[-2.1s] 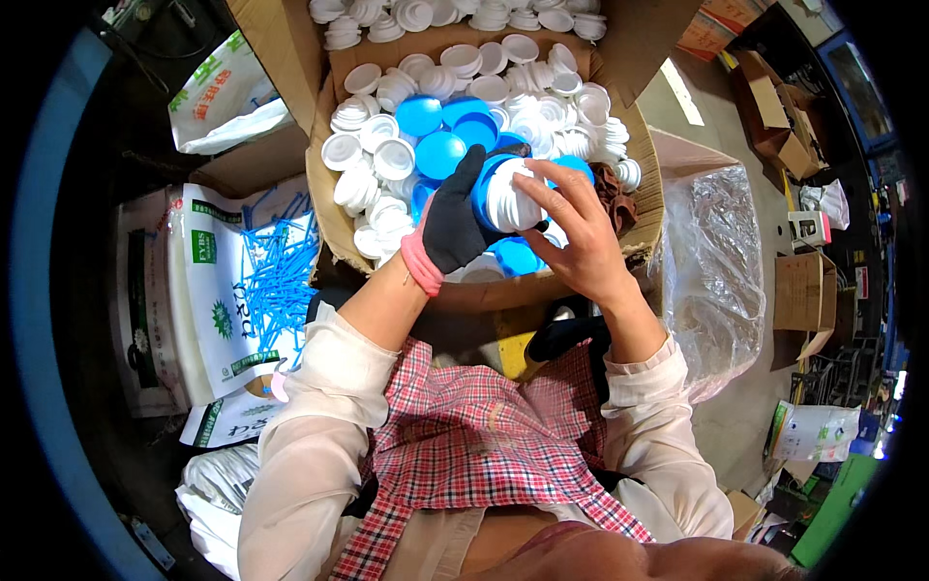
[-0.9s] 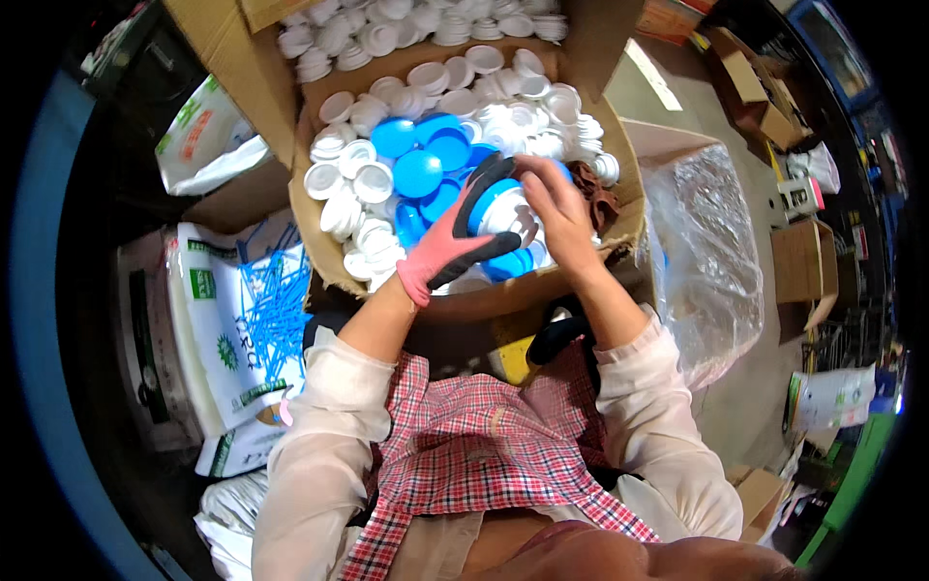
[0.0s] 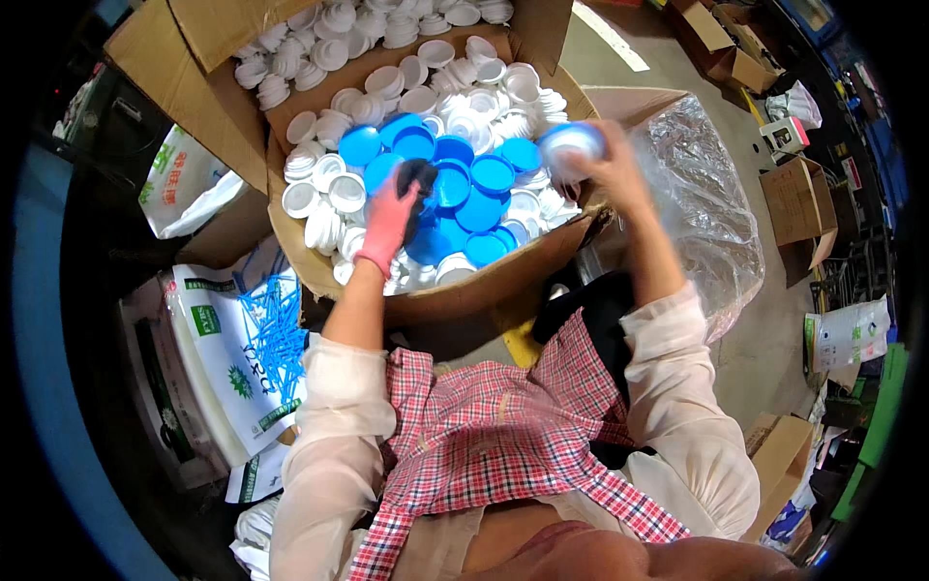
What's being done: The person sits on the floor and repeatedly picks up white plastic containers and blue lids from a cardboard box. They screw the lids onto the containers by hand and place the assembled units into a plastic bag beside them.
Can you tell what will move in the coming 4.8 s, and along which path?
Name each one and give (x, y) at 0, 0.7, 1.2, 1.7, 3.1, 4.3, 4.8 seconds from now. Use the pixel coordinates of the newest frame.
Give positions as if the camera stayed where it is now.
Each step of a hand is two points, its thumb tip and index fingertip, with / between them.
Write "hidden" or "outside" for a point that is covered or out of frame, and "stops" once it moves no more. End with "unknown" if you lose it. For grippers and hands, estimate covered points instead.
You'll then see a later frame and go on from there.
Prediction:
blue plastic lid: hidden hidden (306, 171) (309, 182) (423, 182) (475, 177) (461, 132)
white ribbed plastic container: hidden hidden hidden (368, 142) (449, 188) (484, 193) (464, 158)
left hand: (416, 180)/(413, 167) (456, 210)/(462, 188) (292, 169)/(315, 137) (311, 187)/(310, 147) (467, 206)/(449, 154) (477, 209)/(460, 171) (447, 175)/(446, 158)
right hand: (565, 155)/(581, 129) (584, 174)/(581, 167) (364, 128)/(366, 108) (374, 151)/(382, 127) (468, 222)/(448, 165) (501, 128)/(492, 164) (502, 131)/(478, 146)

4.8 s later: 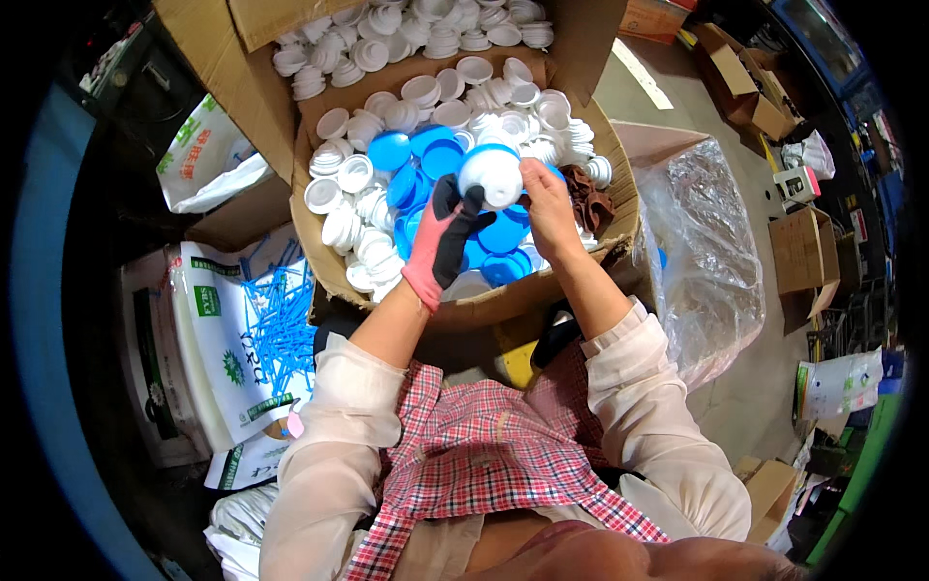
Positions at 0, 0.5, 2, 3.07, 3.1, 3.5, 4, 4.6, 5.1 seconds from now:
blue plastic lid: (491, 153) (504, 180) hidden hidden hidden hidden hidden hidden hidden
white ribbed plastic container: (491, 179) (515, 204) hidden hidden hidden hidden hidden hidden hidden
blue plastic lid: hidden hidden (386, 158) (460, 189) (459, 190) (457, 186) (494, 190) (497, 167) (674, 216)
white ribbed plastic container: hidden hidden (490, 144) (486, 196) (485, 197) (481, 198) (508, 210) (496, 191) (663, 225)
left hand: (474, 194)/(473, 176) (504, 236)/(474, 197) (413, 191)/(393, 148) (490, 219)/(477, 173) (490, 221)/(477, 172) (490, 218)/(478, 168) (496, 234)/(481, 180) (478, 200)/(477, 183) (441, 195)/(427, 175)
right hand: (530, 156)/(505, 169) (530, 167)/(527, 177) (494, 164)/(486, 130) (499, 229)/(495, 173) (499, 229)/(494, 174) (499, 232)/(483, 181) (520, 170)/(510, 167) (546, 137)/(504, 163) (673, 223)/(675, 218)

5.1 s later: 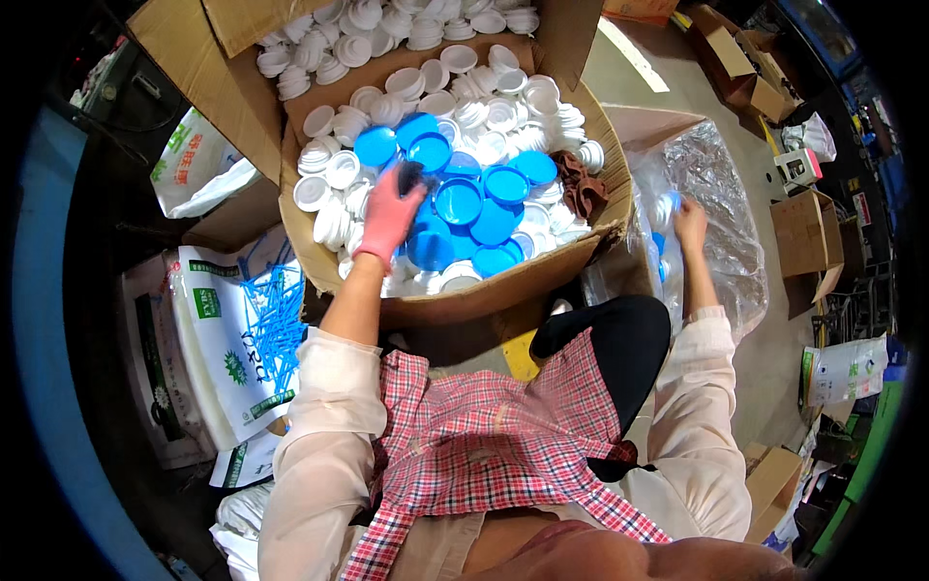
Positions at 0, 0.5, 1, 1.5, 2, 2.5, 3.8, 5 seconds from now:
blue plastic lid: hidden (460, 175) (397, 172) (423, 176) (434, 188) (446, 191) (436, 174) (485, 174)
white ribbed plastic container: hidden hidden (497, 139) (476, 161) (488, 222) (497, 226) (461, 187) (495, 195)
left hand: (430, 186)/(417, 166) (449, 191)/(432, 165) (387, 171)/(391, 151) (411, 176)/(423, 149) (418, 188)/(422, 160) (452, 242)/(429, 167) (463, 202)/(448, 159) (488, 217)/(474, 169)
right hand: (674, 210)/(676, 204) (632, 187)/(631, 182) (502, 131)/(514, 133) (499, 171)/(494, 139) (515, 246)/(479, 215) (522, 254)/(489, 219) (469, 223)/(463, 160) (524, 139)/(504, 167)

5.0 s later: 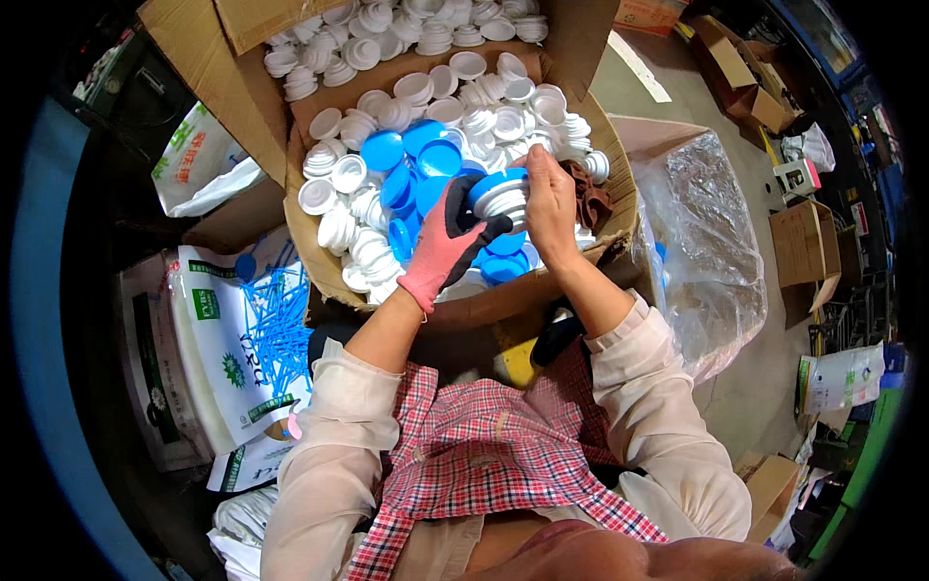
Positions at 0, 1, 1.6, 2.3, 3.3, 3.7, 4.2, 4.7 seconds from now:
blue plastic lid: hidden hidden hidden hidden (463, 214) (438, 200) (463, 205) (457, 196)
white ribbed plastic container: hidden hidden hidden hidden hidden (543, 236) (525, 199) (495, 193)
left hand: (498, 228)/(483, 179) (491, 231)/(471, 197) (481, 205)/(479, 194) (472, 203)/(470, 202) (434, 183)/(485, 187) (391, 163)/(460, 173) (421, 170)/(486, 173) (465, 196)/(470, 166)
right hand: (536, 150)/(514, 178) (529, 143)/(514, 178) (519, 152)/(502, 172) (652, 243)/(654, 241) (524, 183)/(521, 173) (544, 253)/(542, 236) (546, 191)/(550, 185) (500, 236)/(503, 168)

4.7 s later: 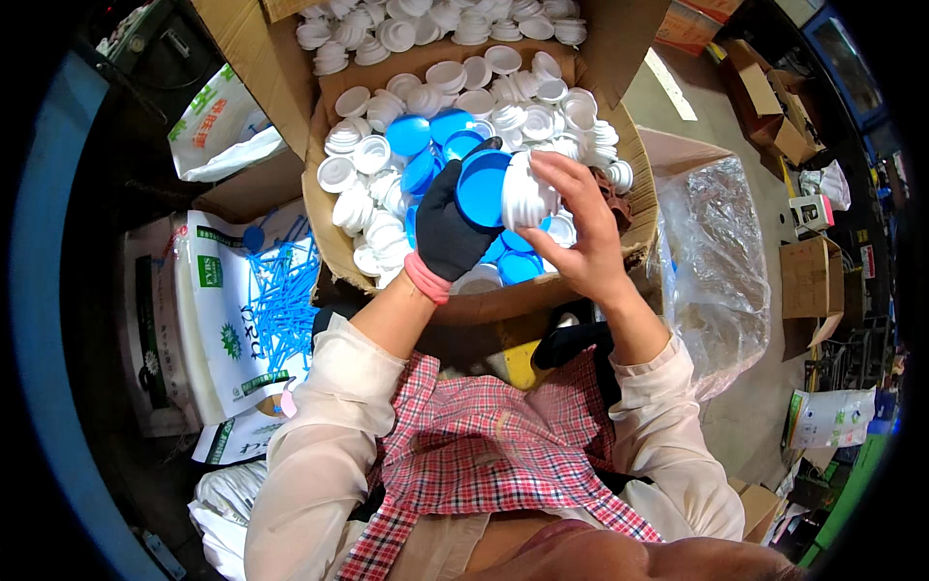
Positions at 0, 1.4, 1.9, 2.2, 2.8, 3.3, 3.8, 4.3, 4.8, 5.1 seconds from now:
blue plastic lid: (485, 189) (516, 189) (520, 174) (646, 157) hidden hidden hidden hidden hidden hidden
white ribbed plastic container: (527, 190) (524, 210) (523, 201) (631, 173) hidden hidden hidden hidden hidden hidden
blue plastic lid: hidden hidden hidden hidden hidden (480, 240) (470, 179) (459, 176) (463, 181) (455, 176)
white ribbed plastic container: hidden hidden hidden hidden hidden hidden hidden (578, 214) (536, 192) (535, 182)
left hand: (494, 189)/(502, 160) (519, 232)/(513, 173) (502, 207)/(494, 177) (476, 181)/(478, 169) (499, 199)/(496, 199) (483, 191)/(483, 208) (418, 146)/(491, 155) (410, 146)/(477, 140) (414, 149)/(478, 140) (420, 165)/(469, 145)
right hand: (526, 234)/(538, 166) (559, 160)/(532, 178) (556, 145)/(531, 169) (633, 179)/(650, 167) (600, 210)/(601, 207) (500, 240)/(507, 231) (567, 228)/(569, 208) (573, 229)/(579, 222) (565, 215)/(550, 158) (578, 183)/(560, 149)

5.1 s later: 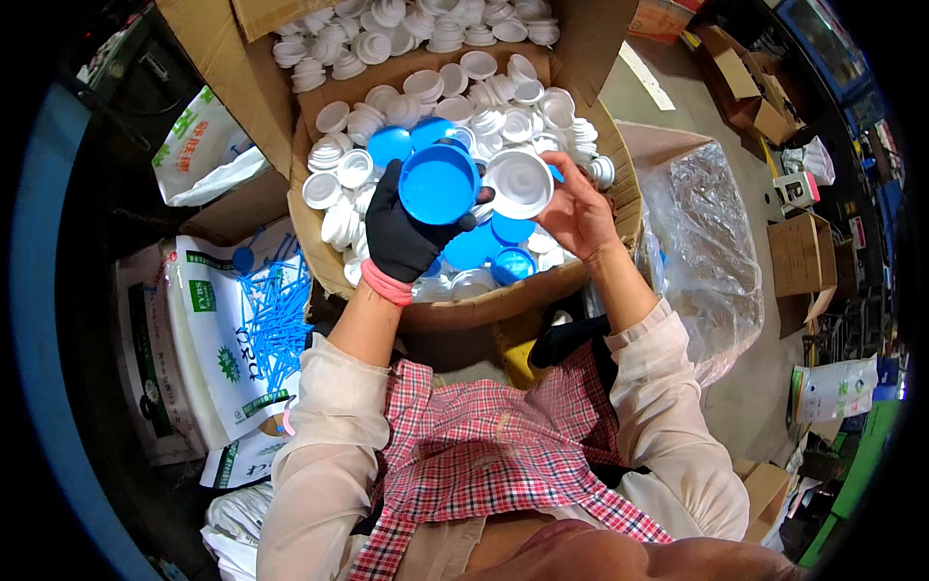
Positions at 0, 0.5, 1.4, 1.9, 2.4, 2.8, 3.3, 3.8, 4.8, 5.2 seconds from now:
blue plastic lid: (438, 184) (465, 196) (462, 182) (500, 187) (493, 165) hidden hidden hidden hidden hidden
white ribbed plastic container: (518, 184) (511, 189) (478, 207) (507, 209) (491, 191) (670, 262) hidden hidden hidden hidden
blue plastic lid: hidden hidden hidden hidden hidden hidden hidden (479, 224) (497, 215) (463, 198)
white ribbed plastic container: hidden hidden hidden hidden hidden hidden hidden hidden (543, 203) (534, 228)
left hand: (404, 176)/(451, 153) (489, 227)/(462, 172) (479, 223)/(466, 171) (497, 229)/(474, 186) (484, 192)/(482, 181) (460, 184)/(457, 181) (467, 194)/(465, 192) (498, 235)/(466, 173) (469, 186)/(509, 172) (438, 168)/(445, 158)
right hand: (560, 182)/(541, 150) (510, 224)/(515, 161) (487, 235)/(487, 179) (535, 153)/(512, 177) (512, 175)/(503, 170) (665, 264)/(675, 253) (544, 219)/(551, 208) (538, 202)/(537, 188) (554, 248)/(540, 166) (546, 261)/(531, 207)

